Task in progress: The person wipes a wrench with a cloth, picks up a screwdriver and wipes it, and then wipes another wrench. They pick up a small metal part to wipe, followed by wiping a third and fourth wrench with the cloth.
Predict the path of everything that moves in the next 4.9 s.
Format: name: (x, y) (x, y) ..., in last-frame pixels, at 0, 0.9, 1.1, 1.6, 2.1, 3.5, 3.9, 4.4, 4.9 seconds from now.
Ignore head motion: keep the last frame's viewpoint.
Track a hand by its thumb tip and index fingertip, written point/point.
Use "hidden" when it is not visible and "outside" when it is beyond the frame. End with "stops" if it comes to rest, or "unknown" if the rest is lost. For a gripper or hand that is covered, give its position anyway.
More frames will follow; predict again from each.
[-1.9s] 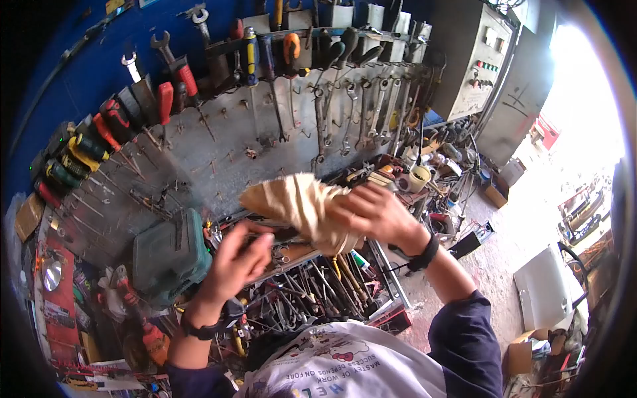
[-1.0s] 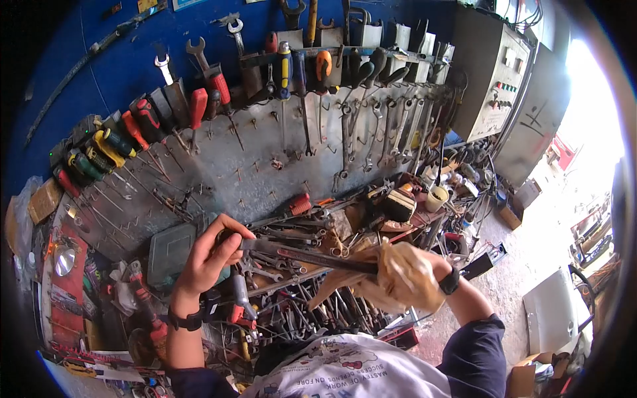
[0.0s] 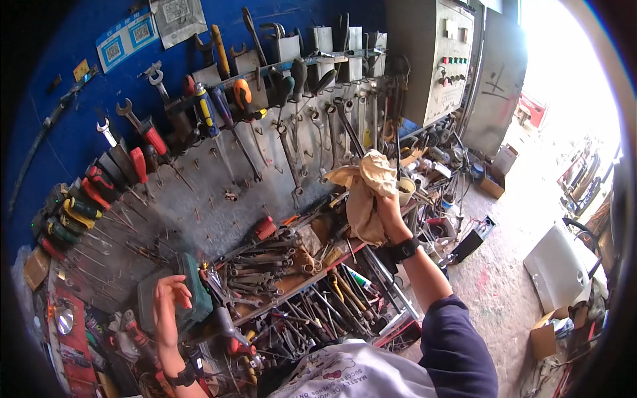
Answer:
beige cloth: (368, 191) (351, 197) (358, 191) (361, 210) (418, 270) (361, 193) (281, 249) (298, 262) hidden
long dark combination wrench: (351, 134) (339, 141) (331, 140) stops
dark offset ring wrench: hidden hidden hidden hidden hidden (244, 229) (244, 240) (269, 222) hidden
left hand: (159, 286)/(181, 278) (171, 293)/(193, 288) (174, 296)/(194, 292) (222, 275)/(228, 280) (270, 267)/(271, 260) (259, 248)/(255, 239) (238, 243)/(232, 237) (263, 234)/(254, 227) (373, 148)/(360, 144)
right hand: (374, 184)/(370, 177) (351, 206)/(353, 178) (351, 205)/(359, 183) (370, 210)/(366, 203) (428, 281)/(425, 268) (357, 217)/(352, 196) (294, 268)/(293, 243) (302, 258)/(299, 234) (367, 214)/(352, 209)

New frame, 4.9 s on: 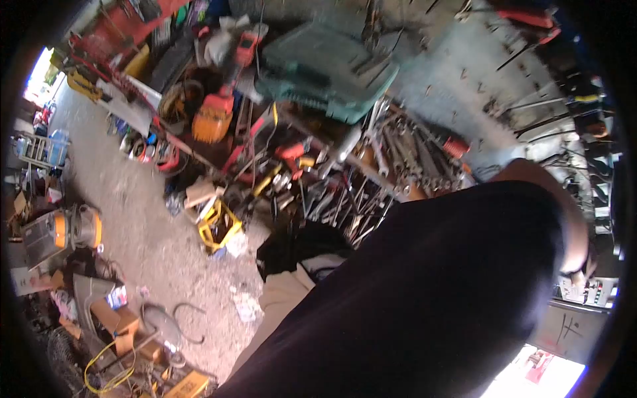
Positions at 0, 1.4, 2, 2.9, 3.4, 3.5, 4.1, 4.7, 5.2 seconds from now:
beige cloth: hidden (488, 256) (480, 263) (534, 276) (541, 321) (541, 306) (489, 267) (534, 186) (517, 182)
dark offset ring wrench: hidden (552, 222) (521, 192) (521, 262) (526, 241) (528, 155) (526, 193) (558, 156) (543, 155)
left hand: (575, 268)/(575, 253) (561, 245)/(562, 233) (564, 196)/(566, 180) (504, 291)/(519, 250) (528, 222)/(505, 222) (573, 193)/(535, 201) (554, 223)/(539, 233) (558, 151)/(542, 153) (549, 141)/(532, 147)
right hand: (528, 274)/(526, 255) (512, 256)/(505, 238) (488, 256)/(485, 236) (519, 287)/(537, 273) (530, 304)/(541, 285) (528, 290)/(537, 273) (495, 261)/(501, 242) (540, 189)/(542, 182) (528, 185)/(526, 176)

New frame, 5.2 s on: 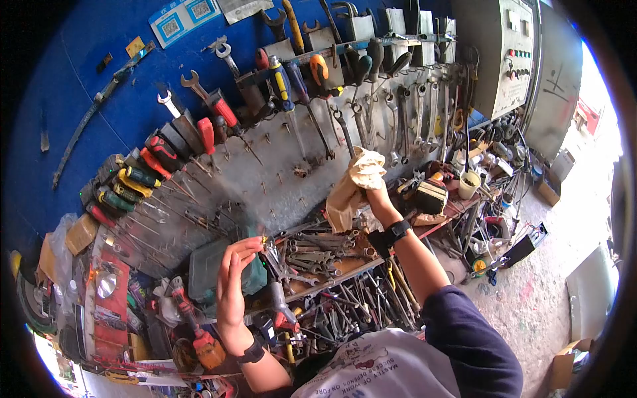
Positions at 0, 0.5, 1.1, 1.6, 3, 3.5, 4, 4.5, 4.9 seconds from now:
beige cloth: (356, 184) (369, 199) (459, 267) (474, 289) (348, 274) (324, 293) (307, 313) (288, 301) (271, 309)
large grey combination wrench: hidden hidden hidden hidden (306, 254) (273, 288) (259, 296) (250, 280) (236, 289)
left hand: (234, 254)/(256, 244) (247, 237)/(265, 238) (313, 240)/(312, 243) (333, 243)/(334, 241) (291, 268)/(285, 253) (240, 293)/(246, 284) (233, 305)/(229, 291) (248, 297)/(245, 285) (229, 304)/(229, 294)
right hand: (362, 174)/(358, 168) (379, 195)/(374, 191) (475, 266)/(470, 260) (488, 271)/(486, 262) (347, 284)/(338, 258) (323, 299)/(313, 268) (305, 316)/(292, 287) (279, 306)/(269, 283) (261, 311)/(254, 286)

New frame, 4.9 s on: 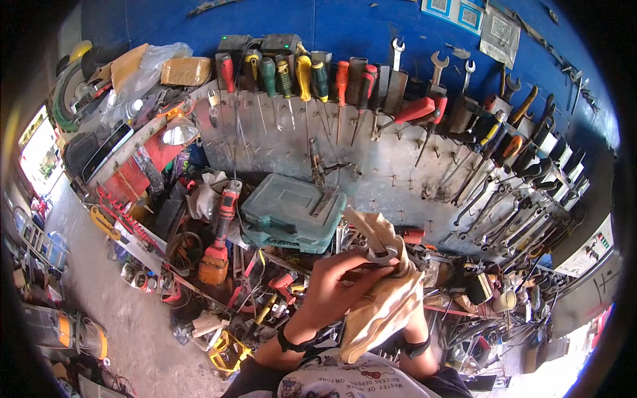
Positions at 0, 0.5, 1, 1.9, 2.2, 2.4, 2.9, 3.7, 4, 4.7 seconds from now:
beige cloth: (385, 294) (365, 288) (340, 292) (391, 278) (382, 271) (439, 261) (448, 263) (417, 212) (409, 230) (439, 251)
large grey combination wrench: (380, 258) (337, 249) (314, 252) (350, 252) (370, 265) (401, 265) (405, 267) (427, 252) (437, 254) (462, 277)
left hand: (381, 270)/(386, 261) (333, 258)/(339, 245) (301, 243)/(306, 232) (335, 260)/(341, 252) (358, 282)/(367, 265) (366, 281)/(368, 274) (363, 277)/(359, 278) (390, 272)/(394, 266) (396, 276)/(400, 268) (420, 295)/(426, 285)
right hand: (381, 290)/(378, 263) (361, 303)/(356, 272) (336, 294)/(349, 263) (369, 278)/(390, 251) (373, 277)/(391, 253) (431, 281)/(449, 260) (454, 285)/(461, 263) (420, 263)/(456, 237) (428, 262)/(440, 245) (456, 284)/(473, 271)

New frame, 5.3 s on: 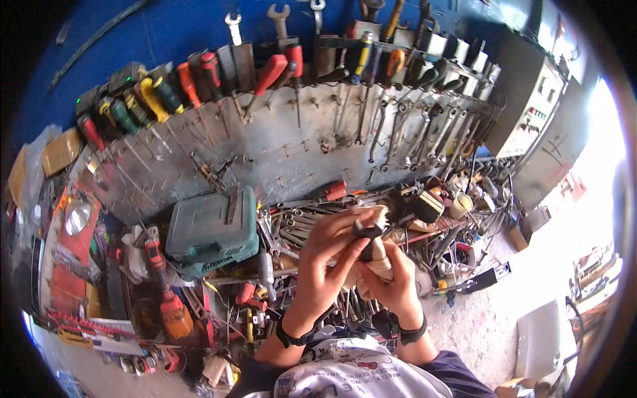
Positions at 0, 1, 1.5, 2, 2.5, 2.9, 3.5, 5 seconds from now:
beige cloth: (376, 254) (339, 235) (329, 207) (323, 202) (401, 191) (418, 212) (416, 226) (429, 260)
large grey combination wrench: (370, 239) (346, 180) (333, 151) (302, 232) (286, 166) (278, 142) (279, 147) (276, 138)
left hand: (366, 248)/(367, 233) (291, 226)/(292, 208) (260, 231)/(269, 225) (248, 233)/(278, 241) (276, 208)/(293, 205) (277, 176)/(289, 173) (291, 179)/(293, 173) (297, 233)/(290, 224)
right hand: (362, 267)/(371, 246) (351, 229)/(351, 209) (341, 202)/(341, 186) (354, 223)/(339, 210) (405, 210)/(412, 198) (421, 230)/(431, 219) (417, 242)/(427, 232) (431, 273)/(440, 264)

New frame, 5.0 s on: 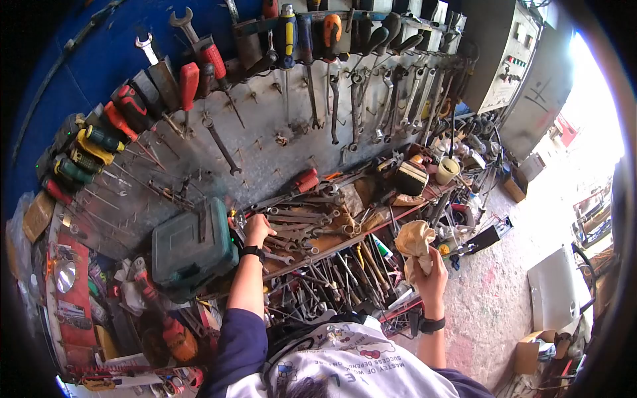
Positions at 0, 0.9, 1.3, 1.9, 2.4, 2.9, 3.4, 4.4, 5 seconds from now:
beige cloth: (415, 246) (412, 238) (323, 210) (270, 233) (277, 232) (327, 211) (291, 241) (356, 181) (320, 187)
silver ring-ended wrench: hidden (288, 185) (314, 238) (266, 264) (261, 268) (263, 243) (199, 258) (298, 213) (295, 229)
left hand: (274, 233)/(266, 226) (300, 184)/(293, 179) (323, 239)/(317, 224) (275, 271)/(263, 255) (248, 279)/(233, 266) (207, 264)/(200, 250) (203, 262)/(231, 269) (284, 238)/(283, 231) (297, 238)/(299, 228)
right hand: (419, 260)/(428, 248) (413, 257)/(423, 243) (334, 253)/(345, 217) (297, 273)/(298, 243) (304, 258)/(308, 226) (341, 232)/(348, 198) (306, 258)/(302, 230) (374, 239)/(376, 193) (305, 215)/(316, 186)

